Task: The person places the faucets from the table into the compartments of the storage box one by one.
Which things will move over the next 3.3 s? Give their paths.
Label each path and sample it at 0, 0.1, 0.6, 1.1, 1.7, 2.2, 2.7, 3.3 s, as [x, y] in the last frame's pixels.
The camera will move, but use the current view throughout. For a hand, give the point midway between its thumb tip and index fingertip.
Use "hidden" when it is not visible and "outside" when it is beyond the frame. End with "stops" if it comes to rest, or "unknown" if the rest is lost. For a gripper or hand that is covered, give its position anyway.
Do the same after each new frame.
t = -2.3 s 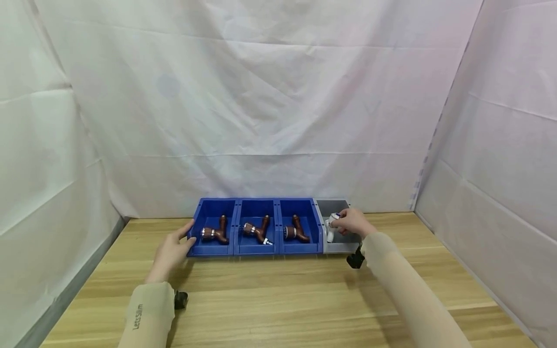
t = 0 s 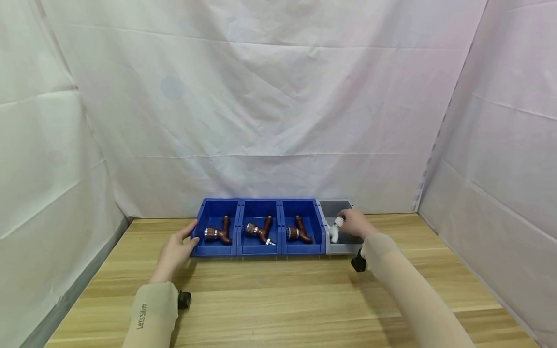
right hand: [341, 223] [340, 223] [337, 221] [338, 222] [336, 223] [331, 222] [330, 222] [329, 228]

